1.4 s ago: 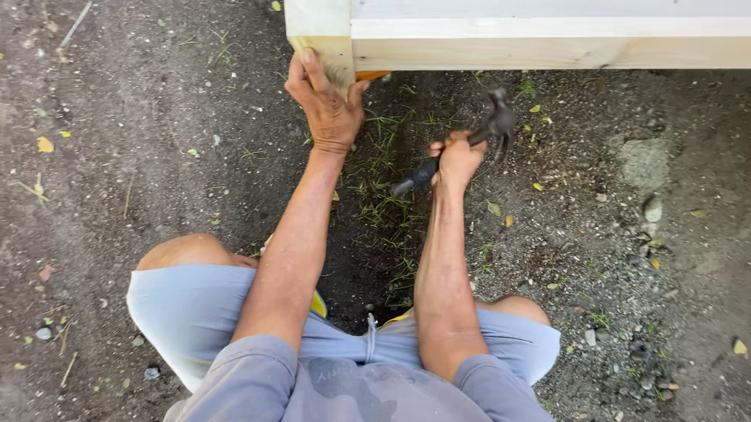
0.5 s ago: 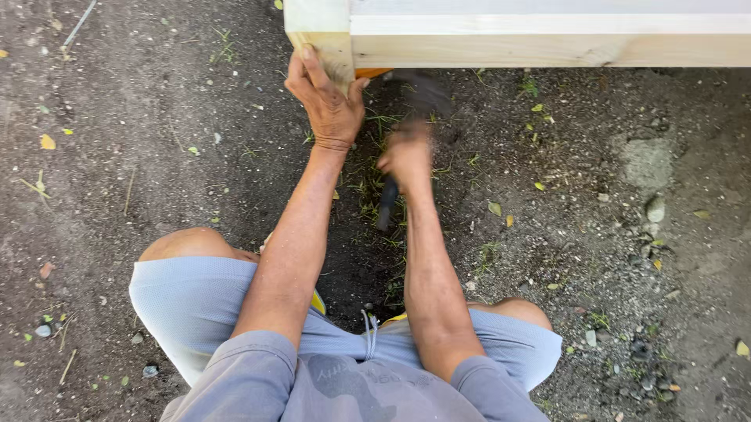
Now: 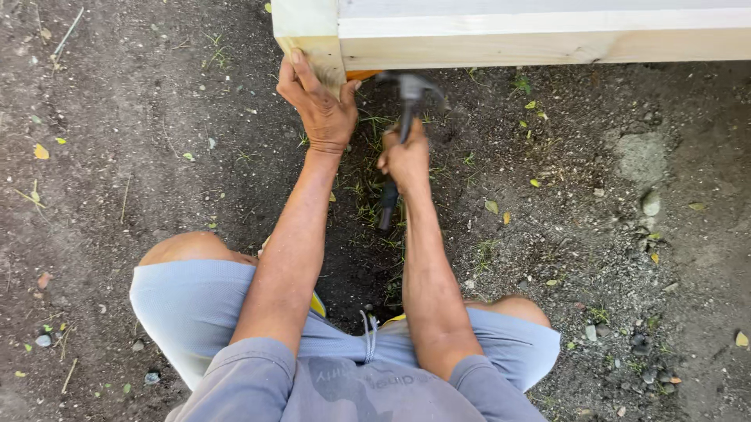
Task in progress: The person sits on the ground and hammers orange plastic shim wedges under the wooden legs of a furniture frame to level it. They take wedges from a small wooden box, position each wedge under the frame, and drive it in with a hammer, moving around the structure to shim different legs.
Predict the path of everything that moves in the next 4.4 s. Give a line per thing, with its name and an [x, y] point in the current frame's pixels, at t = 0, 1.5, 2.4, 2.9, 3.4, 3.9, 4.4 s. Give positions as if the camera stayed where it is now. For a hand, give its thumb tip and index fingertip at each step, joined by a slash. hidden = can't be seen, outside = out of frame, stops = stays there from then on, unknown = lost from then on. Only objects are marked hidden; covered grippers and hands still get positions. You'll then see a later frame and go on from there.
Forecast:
claw hammer with black handle: [404, 132] [392, 133] [423, 135] [408, 129] [418, 137] [422, 133] [418, 127]
left hand: [358, 66]/[292, 43] [356, 66]/[293, 43] [356, 70]/[297, 44] [352, 76]/[296, 66] [391, 94]/[387, 71] [402, 91]/[410, 74] [396, 96]/[397, 99]
right hand: [392, 132]/[398, 124] [382, 136]/[387, 129] [399, 128]/[399, 124] [391, 118]/[396, 118] [397, 120]/[397, 128] [410, 110]/[408, 118] [408, 99]/[407, 106]

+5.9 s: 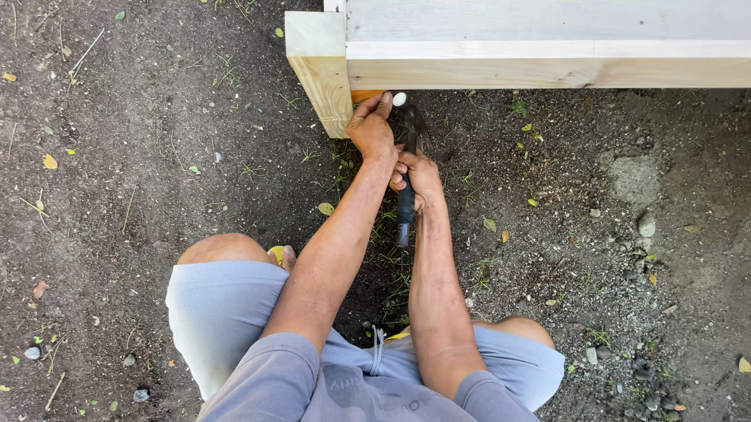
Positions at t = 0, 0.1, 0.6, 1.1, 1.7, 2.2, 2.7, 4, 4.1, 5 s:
left hand: [389, 84]/[385, 82] [388, 83]/[384, 81] [387, 83]/[383, 81] [388, 85]/[384, 83] [386, 82]/[383, 79] [379, 96]/[369, 106] [386, 88]/[370, 105] [386, 89]/[372, 105] [384, 88]/[371, 105] [385, 86]/[327, 48]

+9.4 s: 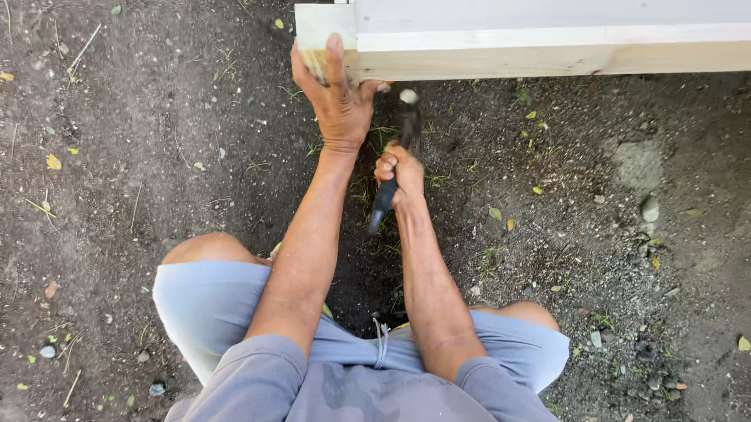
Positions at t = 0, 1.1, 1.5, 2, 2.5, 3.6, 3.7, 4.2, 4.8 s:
claw hammer with black handle: [401, 151] [399, 153] [402, 155] [383, 151] [407, 146] [409, 148] [404, 148] [398, 145] [417, 145]
left hand: [384, 70]/[335, 34] [385, 72]/[337, 35] [380, 75]/[335, 37] [382, 76]/[335, 38] [382, 74]/[337, 34] [382, 74]/[339, 38] [382, 73]/[340, 39] [383, 74]/[340, 39] [396, 70]/[355, 37]
right hand: [384, 138]/[388, 138] [382, 139]/[385, 139] [384, 139]/[387, 141] [378, 143]/[383, 142] [388, 136]/[394, 137] [391, 138]/[398, 137] [389, 141]/[395, 137] [384, 141]/[391, 139] [404, 128]/[411, 129]

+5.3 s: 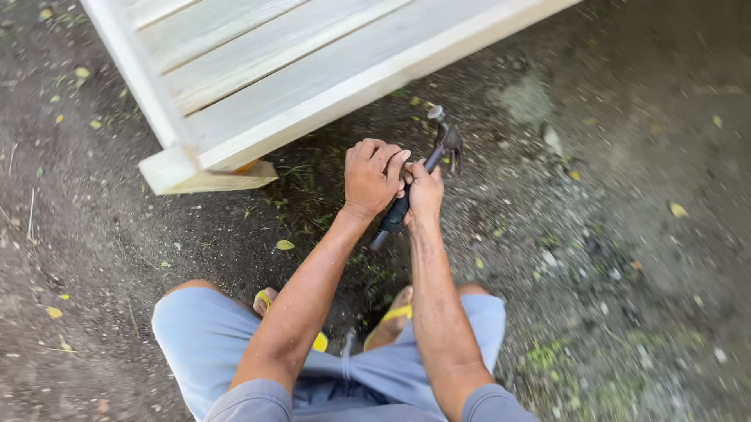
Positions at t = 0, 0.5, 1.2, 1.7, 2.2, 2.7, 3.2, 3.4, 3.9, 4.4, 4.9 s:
claw hammer with black handle: [425, 171] [648, 236] outside outside outside outside outside outside outside outside outside
left hand: [404, 153]/[399, 151] [633, 170]/[619, 167] outside outside outside outside outside outside outside outside outside
right hand: [411, 159]/[416, 162] [630, 216]/[638, 222] outside outside outside outside outside outside outside outside outside

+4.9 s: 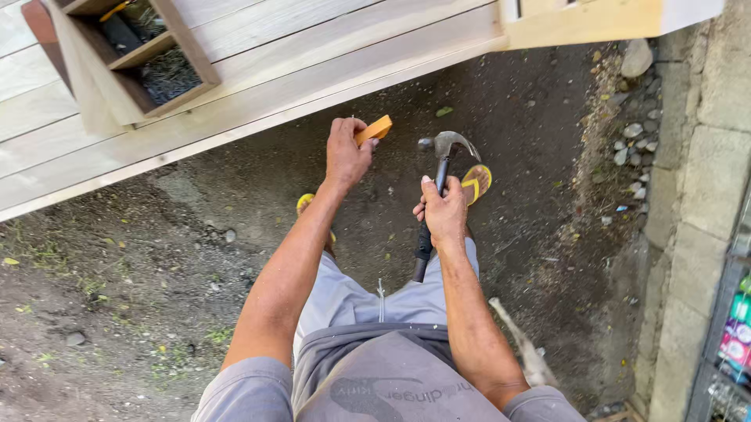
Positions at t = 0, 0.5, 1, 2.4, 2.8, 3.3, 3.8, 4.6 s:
claw hammer with black handle: [438, 190] [542, 93] [528, 77] [544, 68] [536, 64] [527, 58] stops
orange triangular wedge: [374, 130] [489, 47] [487, 42] [495, 26] [492, 27] [495, 24] [499, 21] [492, 25]
left hand: [373, 140]/[363, 128] [474, 58]/[473, 44] [474, 43]/[475, 22] [474, 22]/[474, 16] [475, 20]/[473, 14] stops
right hand: [423, 177]/[428, 185] [534, 95]/[531, 99] [523, 83]/[520, 75] [539, 73]/[540, 64] [530, 68]/[533, 57] [523, 62]/[524, 48] [519, 58]/[524, 48] [520, 56]/[525, 47]

